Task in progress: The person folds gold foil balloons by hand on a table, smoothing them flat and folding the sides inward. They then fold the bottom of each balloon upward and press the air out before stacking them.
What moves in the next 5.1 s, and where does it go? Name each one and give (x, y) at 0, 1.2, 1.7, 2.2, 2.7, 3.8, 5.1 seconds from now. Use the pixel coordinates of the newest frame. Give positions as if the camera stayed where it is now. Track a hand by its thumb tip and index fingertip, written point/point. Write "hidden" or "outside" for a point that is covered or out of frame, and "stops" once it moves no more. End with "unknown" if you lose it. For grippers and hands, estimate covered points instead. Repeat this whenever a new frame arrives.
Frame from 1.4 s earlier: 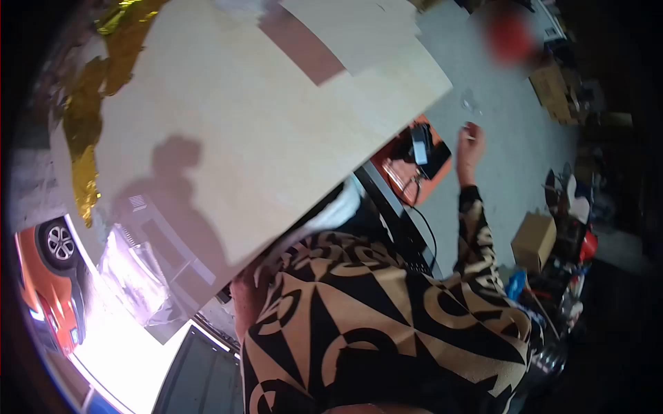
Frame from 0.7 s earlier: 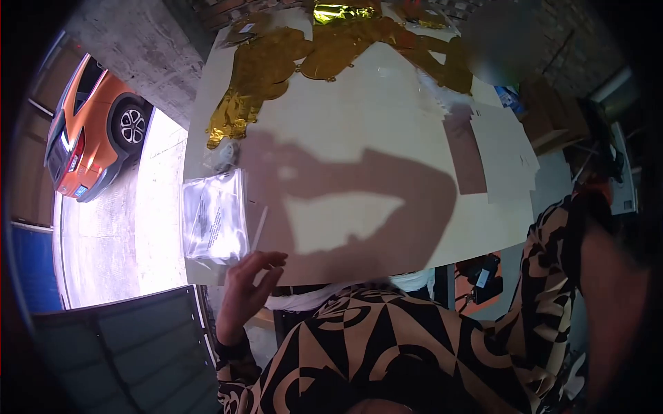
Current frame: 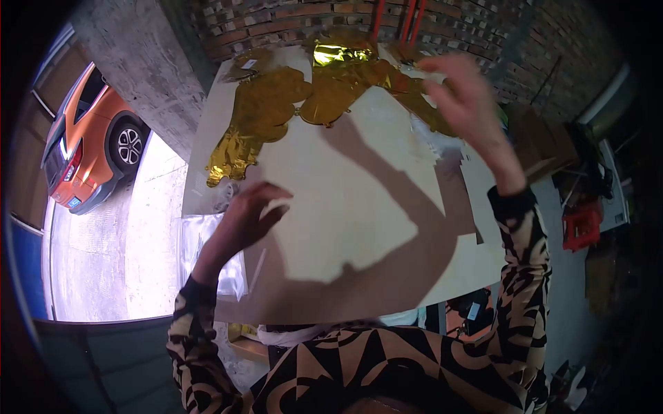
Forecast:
gold foil letter A balloon: (416, 95) (416, 95) (433, 99) (432, 99) stops
left hand: (284, 209)/(286, 197) (414, 133)/(414, 118) (420, 137)/(420, 123) (418, 138)/(418, 125) (433, 139)/(431, 119) (435, 139)/(438, 115) (441, 132)/(435, 129)
right hand: (434, 83)/(426, 66) (439, 133)/(438, 127) (448, 135)/(444, 132) (446, 132)/(446, 127) (444, 132)/(453, 128) (445, 128)/(448, 125) (448, 106)/(449, 104)

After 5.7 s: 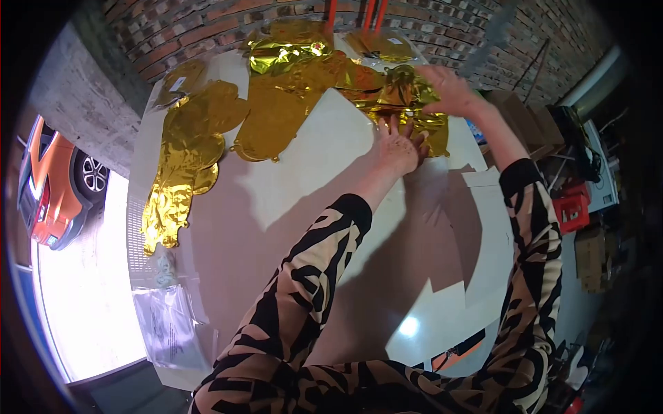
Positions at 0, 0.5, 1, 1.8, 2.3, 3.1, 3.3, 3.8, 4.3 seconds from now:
gold foil letter A balloon: (396, 93) (381, 95) (406, 100) (406, 96) (412, 99) (425, 71) (458, 47) (522, 10) (426, 37)
left hand: (425, 149)/(422, 133) (425, 148)/(423, 132) (424, 149)/(422, 132) (420, 122)/(402, 113) (405, 135)/(398, 131) (433, 153)/(420, 128) (432, 153)/(422, 127) (432, 151)/(421, 122) (364, 118)/(341, 64)
right hand: (428, 99)/(419, 64) (403, 102)/(395, 98) (438, 110)/(442, 107) (422, 129)/(428, 119) (439, 89)/(442, 93) (462, 32)/(465, 30) outside unknown

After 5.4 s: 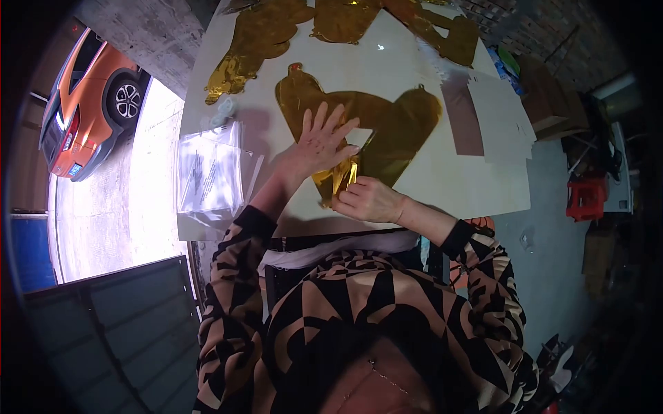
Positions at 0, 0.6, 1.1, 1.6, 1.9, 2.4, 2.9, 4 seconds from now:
gold foil letter A balloon: (371, 126) (352, 140) (353, 138) (334, 122) (344, 129) stops
left hand: (355, 147)/(355, 117) (350, 144)/(336, 105) (346, 151)/(332, 115) (278, 181)/(263, 158) (274, 172)/(260, 145) (312, 64)/(308, 42) (345, 44)/(336, 27) (345, 46)/(335, 31)
right hand: (345, 207)/(343, 203) (371, 152)/(372, 123) (394, 140)/(406, 111) (350, 173)/(348, 136) (355, 121)/(355, 88) (341, 46)/(345, 39) (348, 35)/(353, 32) (356, 32)/(353, 33)

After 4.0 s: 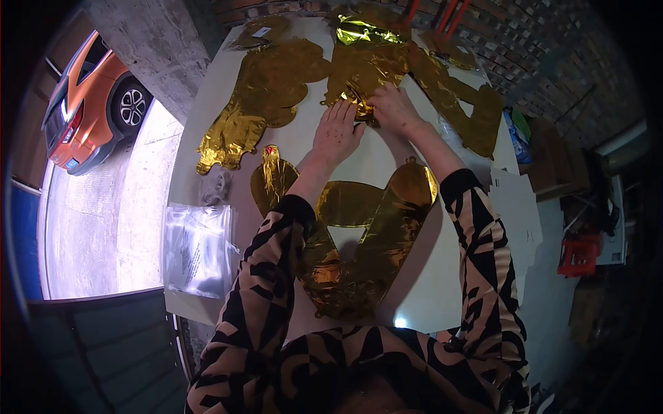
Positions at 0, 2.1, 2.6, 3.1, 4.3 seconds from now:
long gold foil balloon: (363, 77) hidden (353, 139) (362, 233) (349, 248)

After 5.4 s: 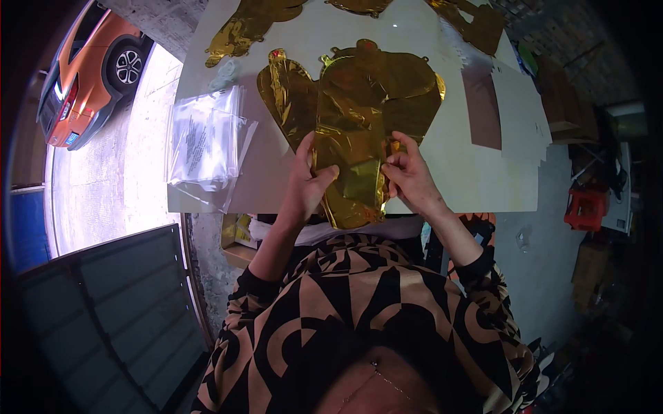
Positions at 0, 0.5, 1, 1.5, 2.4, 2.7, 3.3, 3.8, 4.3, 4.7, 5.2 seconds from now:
long gold foil balloon: (354, 135) (354, 130) (347, 132) (347, 134) (336, 141) (339, 140) (345, 133) (363, 87) stops
left hand: (333, 166)/(317, 133) (338, 159)/(326, 129) (327, 166)/(317, 143) (304, 202)/(298, 177) (335, 214)/(324, 203) (338, 214)/(325, 203) (337, 215)/(329, 203) (372, 175)/(366, 137) (382, 177)/(373, 138) stops
right hand: (384, 168)/(393, 137) (380, 164)/(387, 138) (380, 152)/(388, 129) (383, 147)/(389, 124) (384, 147)/(388, 127) (385, 148)/(390, 128) (388, 147)/(394, 125) (380, 131)/(382, 111) (361, 119)/(356, 89) (401, 74)/(403, 49) (359, 75)/(356, 48)

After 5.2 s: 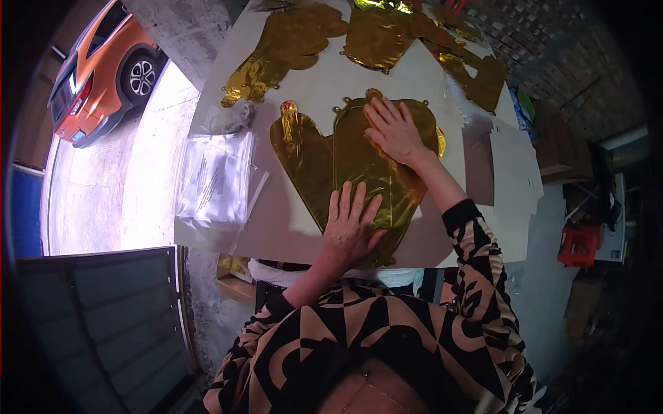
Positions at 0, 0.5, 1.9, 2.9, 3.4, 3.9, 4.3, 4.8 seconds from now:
lobed gold foil letter balloon: (288, 43) (288, 43) (285, 50) (388, 188) (385, 183) (374, 186) (374, 188) (381, 166)
left hand: (382, 232)/(378, 196) (381, 227)/(375, 187) (270, 50)/(268, 49) (354, 226)/(359, 215) (359, 231)/(362, 223) (360, 235)/(359, 230) (358, 239)/(359, 225) (358, 240)/(359, 225)
right hand: (367, 133)/(367, 107) (335, 86)/(331, 64) (313, 49)/(315, 39) (421, 76)/(388, 92) (409, 178)/(413, 137) (402, 159)/(399, 143) (386, 151)/(386, 129) (403, 99)/(399, 97)

